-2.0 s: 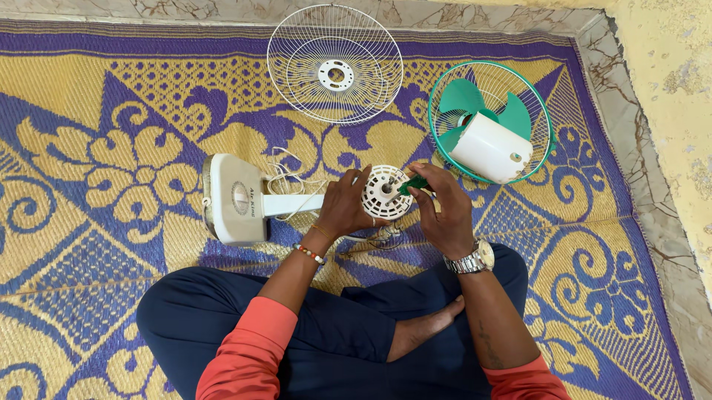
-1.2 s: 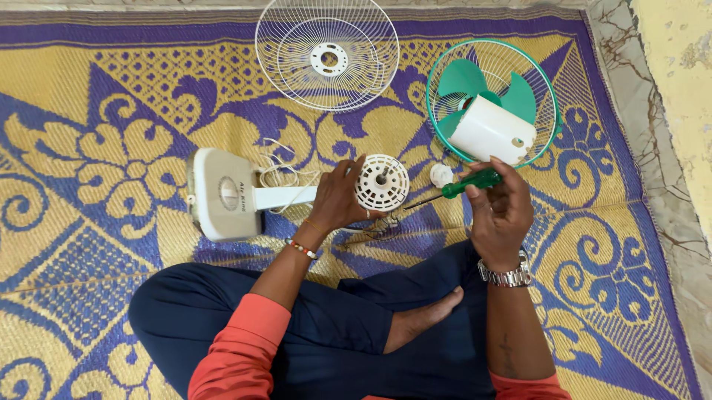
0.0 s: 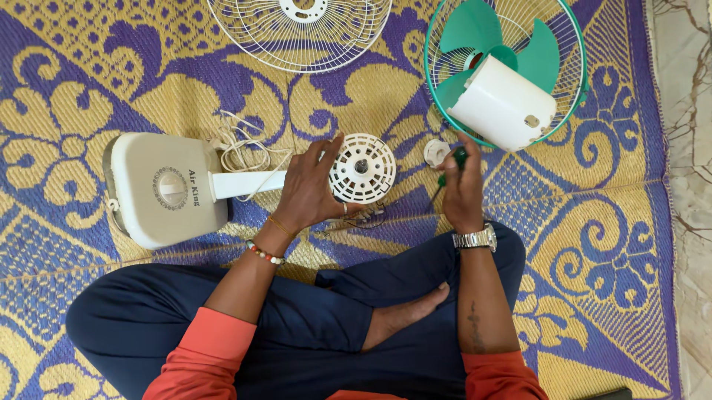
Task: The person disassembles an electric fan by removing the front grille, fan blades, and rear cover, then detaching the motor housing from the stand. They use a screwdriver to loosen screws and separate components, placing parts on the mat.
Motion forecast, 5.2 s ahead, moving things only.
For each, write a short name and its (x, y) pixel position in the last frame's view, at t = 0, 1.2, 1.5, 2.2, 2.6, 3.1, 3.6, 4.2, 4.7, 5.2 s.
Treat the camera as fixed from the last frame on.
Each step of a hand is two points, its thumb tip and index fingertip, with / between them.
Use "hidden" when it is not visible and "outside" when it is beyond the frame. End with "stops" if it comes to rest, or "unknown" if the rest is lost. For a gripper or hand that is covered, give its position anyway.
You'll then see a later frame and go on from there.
green-handled screwdriver: (449, 172) (406, 195) (404, 195) (403, 196) (416, 181) (400, 186) (401, 183) (400, 186) stops
white fan stand with motor: (247, 183) (244, 173) (244, 174) (243, 175) (244, 177) (240, 181) (232, 183) stops
left hand: (361, 212)/(339, 136) (359, 210)/(339, 132) (361, 211)/(340, 133) (358, 211)/(338, 136) (360, 212)/(338, 133) (348, 216)/(323, 129) (318, 190)/(314, 158) (308, 192)/(311, 165) (301, 194)/(311, 168) (303, 188)/(311, 166)
right hand: (448, 159)/(460, 133) (394, 201)/(395, 192) (391, 201)/(392, 190) (391, 201)/(397, 196) (398, 179)/(403, 170) (373, 179)/(388, 141) (374, 177)/(390, 139) (373, 181)/(388, 142) stops

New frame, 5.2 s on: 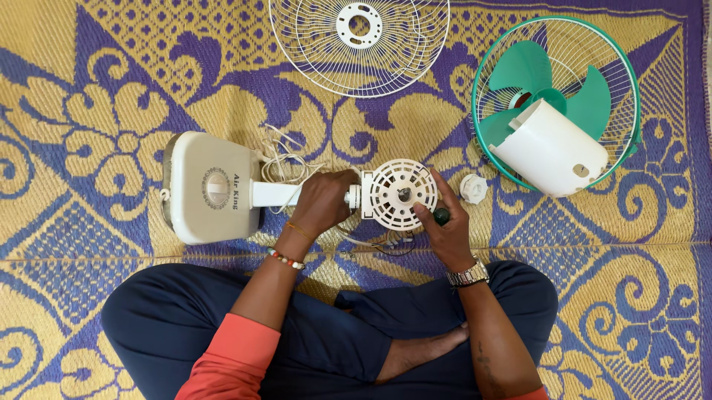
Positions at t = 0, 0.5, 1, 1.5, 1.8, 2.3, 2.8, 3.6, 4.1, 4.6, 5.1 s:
green-handled screwdriver: (441, 216) (440, 213) (438, 214) (444, 216) (448, 215) (448, 214) (448, 214) (454, 213) (462, 211) (458, 211) (455, 211)
white fan stand with motor: (277, 194) (277, 192) (284, 192) (288, 187) stops
left hand: (343, 203)/(354, 182) (360, 216)/(366, 153) (399, 240)/(380, 152) (398, 232)/(384, 154) (394, 231)/(385, 152) (399, 233)/(385, 151) (398, 232)/(383, 155) (400, 232)/(386, 150) (362, 210)/(374, 154) (368, 203)/(374, 157) (361, 203)/(372, 151)
right hand: (414, 206)/(433, 172) (413, 204)/(434, 168) (412, 206)/(432, 169) (417, 210)/(434, 172) (420, 208)/(434, 174) (422, 205)/(433, 174) (422, 206)/(433, 174) (426, 203)/(436, 173) (436, 196)/(444, 170) stops

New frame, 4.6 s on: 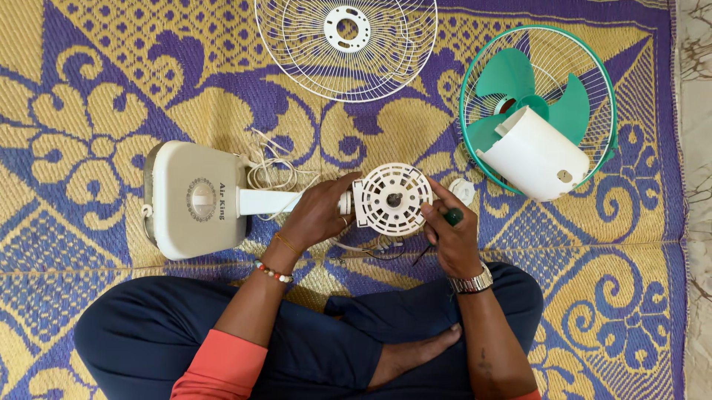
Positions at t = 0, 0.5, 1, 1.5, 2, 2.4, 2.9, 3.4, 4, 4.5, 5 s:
green-handled screwdriver: (445, 226) (442, 225) (477, 230) (471, 228) (462, 196) (425, 210) (403, 207) stops
round white perforated motor cover: (394, 200) (393, 198) (481, 166) (457, 174) (431, 165) stops
left hand: (354, 218)/(360, 172) (347, 219)/(357, 166) (355, 215)/(357, 174) (338, 215)/(341, 184) (329, 217)/(323, 177) (284, 202)/(297, 182) (287, 199)/(289, 178) (289, 205)/(294, 193) (291, 200)/(297, 193) (289, 201)/(296, 191) (302, 205)/(311, 184)
right hand: (424, 208)/(427, 180) (426, 207)/(426, 181) (503, 193)/(501, 167) (483, 189)/(486, 169) (446, 180)/(457, 165) (387, 222)/(415, 173) (372, 226)/(396, 169) stops

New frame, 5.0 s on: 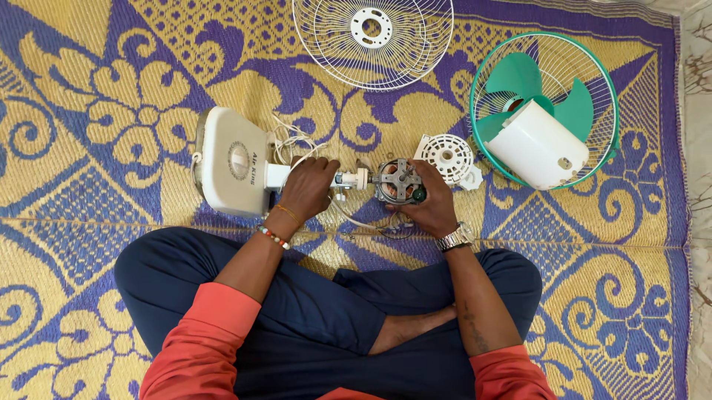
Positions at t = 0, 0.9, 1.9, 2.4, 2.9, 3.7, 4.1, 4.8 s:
green-handled screwdriver: (418, 193) (417, 197) (415, 196) (418, 199) (453, 175) (440, 148) (475, 163) (504, 216)
white fan stand with motor: (289, 177) (295, 177) (293, 178) (295, 181) (319, 167) (370, 171) (377, 208) (378, 170)
left hand: (323, 189)/(333, 169) (364, 196)/(359, 168) (316, 186)/(321, 175) (317, 188)/(322, 178) (367, 180)/(358, 160) (390, 177)/(394, 122) (341, 143)/(346, 108) (394, 176)/(394, 136)
right hand: (389, 208)/(412, 161) (387, 210)/(411, 161) (387, 210)/(408, 161) (389, 213)/(411, 165) (412, 202)/(437, 126) (413, 202)/(408, 105) (420, 192)/(444, 111) (484, 206)/(507, 168)

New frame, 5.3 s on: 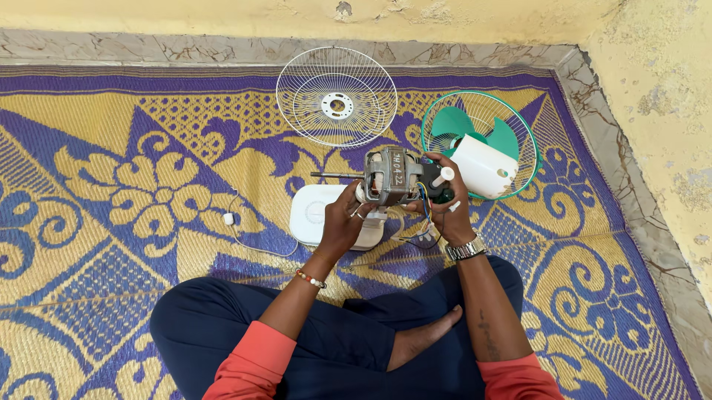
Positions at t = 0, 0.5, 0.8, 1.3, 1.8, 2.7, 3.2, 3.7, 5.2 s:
green-handled screwdriver: (442, 197) (443, 191) (441, 181) (463, 179) (453, 231) (470, 225) (473, 192) (410, 195) (409, 194)
left hand: (374, 205)/(366, 180) (373, 199)/(362, 174) (371, 197)/(363, 174) (372, 205)/(359, 173) (362, 215)/(355, 165) (396, 147)/(402, 160) (367, 155)/(337, 132) (365, 181)/(342, 134) (385, 205)/(330, 172)
right hand: (403, 206)/(428, 154) (402, 200)/(426, 150) (408, 188)/(421, 139) (436, 173)/(451, 154) (429, 214)/(441, 198) (464, 195)/(459, 193) (455, 168)/(452, 163) (389, 194)/(391, 174) (391, 158)/(389, 166)

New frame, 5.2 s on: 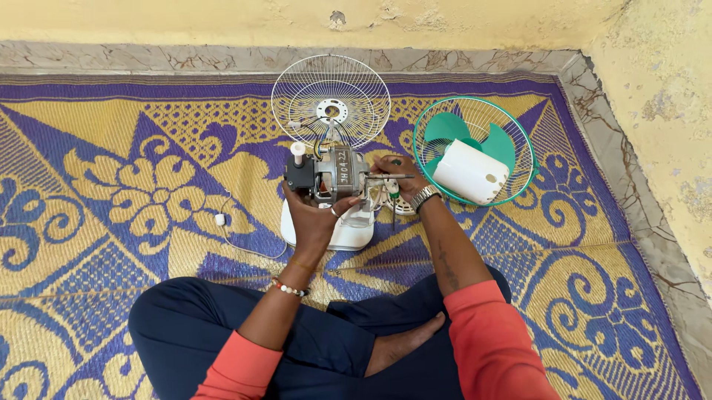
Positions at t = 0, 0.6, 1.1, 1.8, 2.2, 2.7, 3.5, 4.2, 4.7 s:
green-handled screwdriver: (394, 196) (429, 196) (418, 203) (413, 180) (396, 159) (402, 147) (443, 188) (439, 185) (434, 184)
white fan stand with motor: (345, 207) (347, 198) (348, 199) (343, 203) (344, 208) (343, 207) (340, 187) stops
left hand: (358, 198)/(308, 167) (288, 168)/(314, 143) (300, 135)/(321, 141) (338, 129)/(374, 143) (355, 152)/(355, 152) (350, 154)/(367, 146) (318, 175)/(317, 147) (322, 180)/(317, 155) (321, 179)/(311, 151)
right hand: (375, 160)/(375, 168) (428, 169)/(414, 174) (403, 184)/(403, 190) (395, 165)/(403, 152) (366, 157)/(370, 144) (373, 146)/(375, 138) (423, 171)/(422, 165) (417, 168)/(418, 169) (408, 169)/(415, 170)

